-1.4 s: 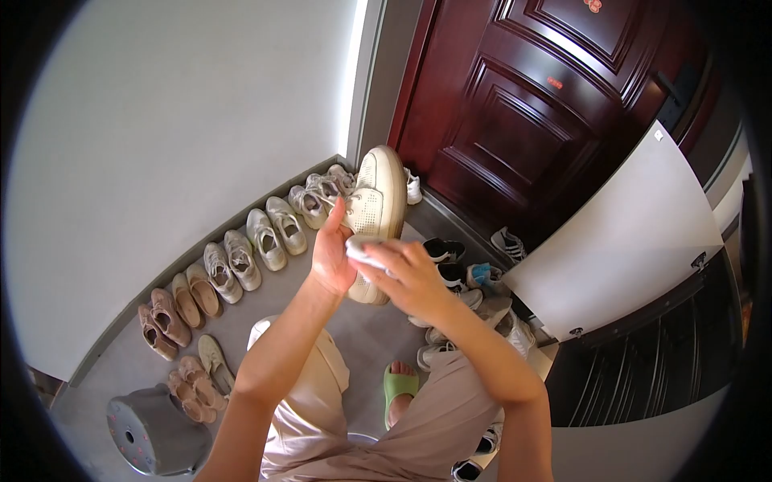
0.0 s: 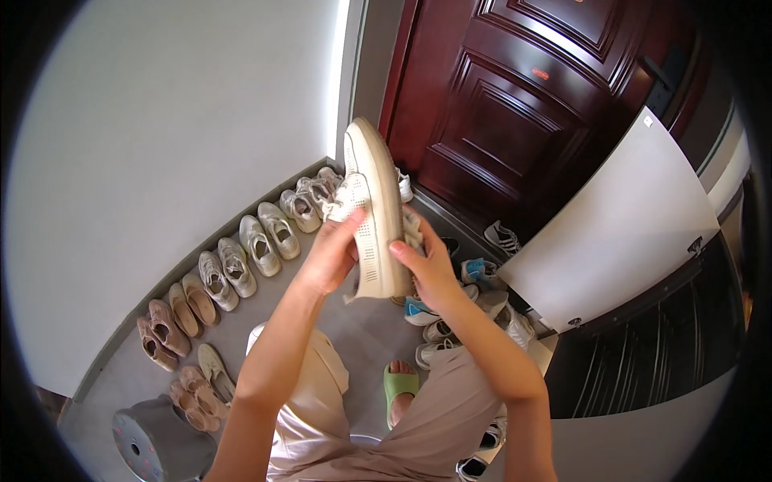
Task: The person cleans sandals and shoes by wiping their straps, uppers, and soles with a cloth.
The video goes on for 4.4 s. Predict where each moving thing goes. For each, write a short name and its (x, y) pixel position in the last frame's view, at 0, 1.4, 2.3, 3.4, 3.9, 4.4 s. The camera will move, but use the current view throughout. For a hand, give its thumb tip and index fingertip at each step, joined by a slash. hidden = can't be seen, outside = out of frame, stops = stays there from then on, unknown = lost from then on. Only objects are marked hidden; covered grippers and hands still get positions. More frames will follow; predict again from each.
cream perforated sneaker: (374, 214) (339, 225) (337, 227) (341, 219) (344, 217) (352, 215)
white cleaning cloth: (413, 229) (398, 200) (395, 201) (391, 206) (413, 193) (415, 195)
left hand: (371, 213)/(381, 210) (359, 218)/(370, 206) (359, 215)/(378, 208) (367, 218)/(379, 227) (369, 223)/(381, 235) (368, 222)/(376, 235)
right hand: (395, 242)/(400, 204) (392, 225)/(380, 199) (407, 220)/(394, 192) (397, 227)/(385, 199) (421, 215)/(411, 182) (425, 218)/(415, 182)

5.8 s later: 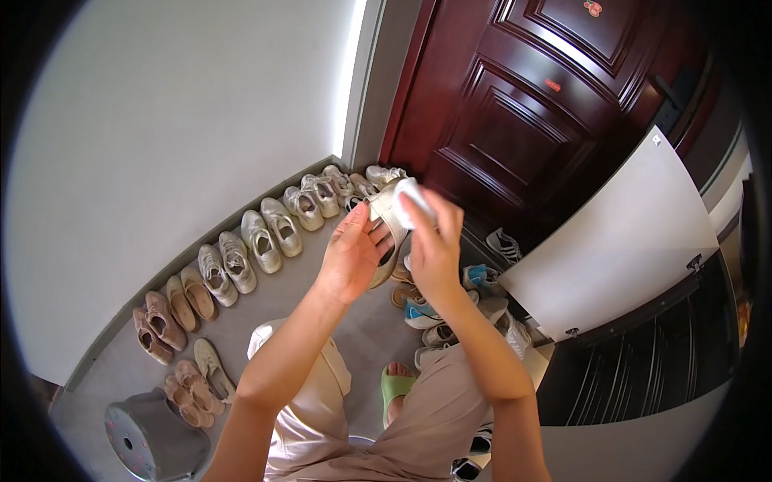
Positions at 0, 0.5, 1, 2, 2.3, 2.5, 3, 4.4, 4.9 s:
cream perforated sneaker: (390, 228) (397, 232) (399, 240) (393, 255) (400, 248) (388, 252) (387, 256) (386, 260) (382, 261)
white cleaning cloth: (409, 202) (422, 203) (393, 225) (446, 212) (462, 207) (455, 205) (412, 223) (411, 242) (396, 248)
left hand: (358, 204)/(381, 198) (378, 221)/(392, 214) (373, 213)/(390, 200) (384, 227)/(396, 213) (414, 269)/(418, 224) (408, 265)/(410, 222) (407, 272)/(415, 226) (377, 225)/(396, 221) (338, 199)/(395, 205)
right hand: (416, 223)/(404, 195) (426, 227)/(416, 196) (404, 244)/(389, 220) (413, 243)/(442, 187) (433, 222)/(464, 180) (459, 222)/(460, 188) (424, 246)/(412, 210) (412, 260)/(405, 235) (403, 270)/(389, 247)

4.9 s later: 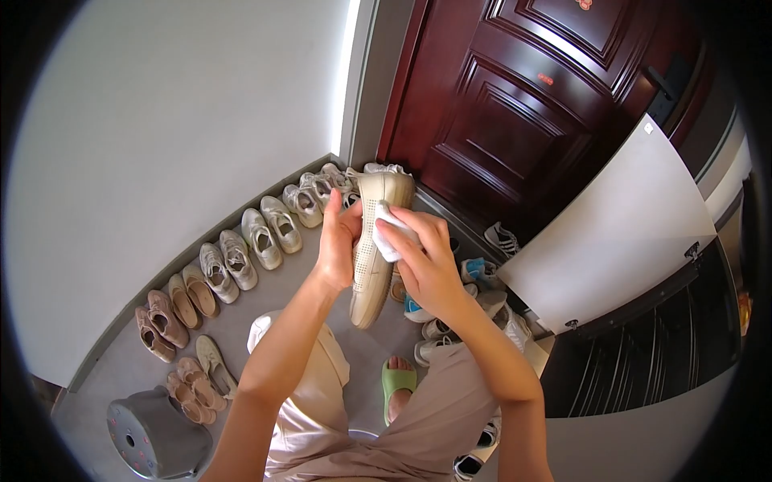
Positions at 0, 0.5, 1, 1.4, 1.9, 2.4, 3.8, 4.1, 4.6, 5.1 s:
cream perforated sneaker: (376, 247) (372, 246) (370, 243) (372, 245) (342, 228) (328, 225) (362, 221) (359, 219) (361, 219) (366, 218)
white cleaning cloth: (388, 233) (374, 248) (374, 273) (383, 245) (365, 264) (402, 243) (440, 199) (441, 200) (449, 199) (436, 205)
left hand: (333, 188)/(388, 194) (316, 186)/(385, 189) (351, 193)/(378, 195) (370, 204)/(381, 195) (327, 186)/(341, 177) (298, 188)/(306, 180) (370, 211)/(373, 202) (364, 209)/(367, 198) stops
right hand: (396, 255)/(382, 232) (381, 264)/(369, 243) (388, 280)/(370, 265) (395, 259)/(378, 236) (381, 283)/(361, 269) (397, 260)/(398, 236) (441, 218)/(439, 188) (443, 218)/(437, 188) (450, 217)/(449, 184) (435, 218)/(432, 191)

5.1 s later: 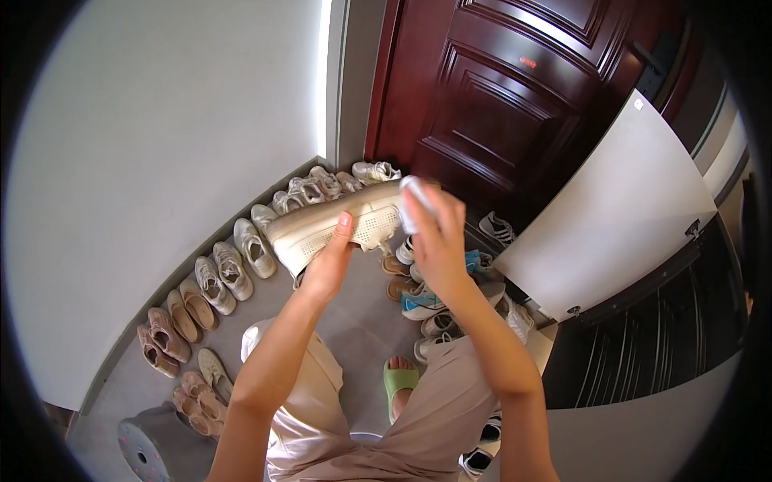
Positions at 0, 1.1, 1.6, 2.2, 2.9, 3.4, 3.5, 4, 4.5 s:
cream perforated sneaker: (344, 222) (351, 217) (344, 228) (347, 240) (350, 238) hidden hidden hidden hidden
white cleaning cloth: (413, 204) (404, 213) (419, 207) (378, 248) (351, 270) (336, 283) (351, 276) (346, 276) (337, 274)
left hand: (342, 214)/(346, 196) (335, 205)/(363, 192) (365, 222)/(364, 206) (374, 244)/(375, 223) (375, 257)/(378, 234) unknown
right hand: (413, 217)/(406, 190) (415, 226)/(401, 197) (427, 219)/(411, 190) (392, 250)/(370, 232) (367, 275)/(339, 260) (344, 291)/(324, 275) (349, 283)/(331, 265) (349, 279)/(330, 261) (346, 281)/(320, 260)

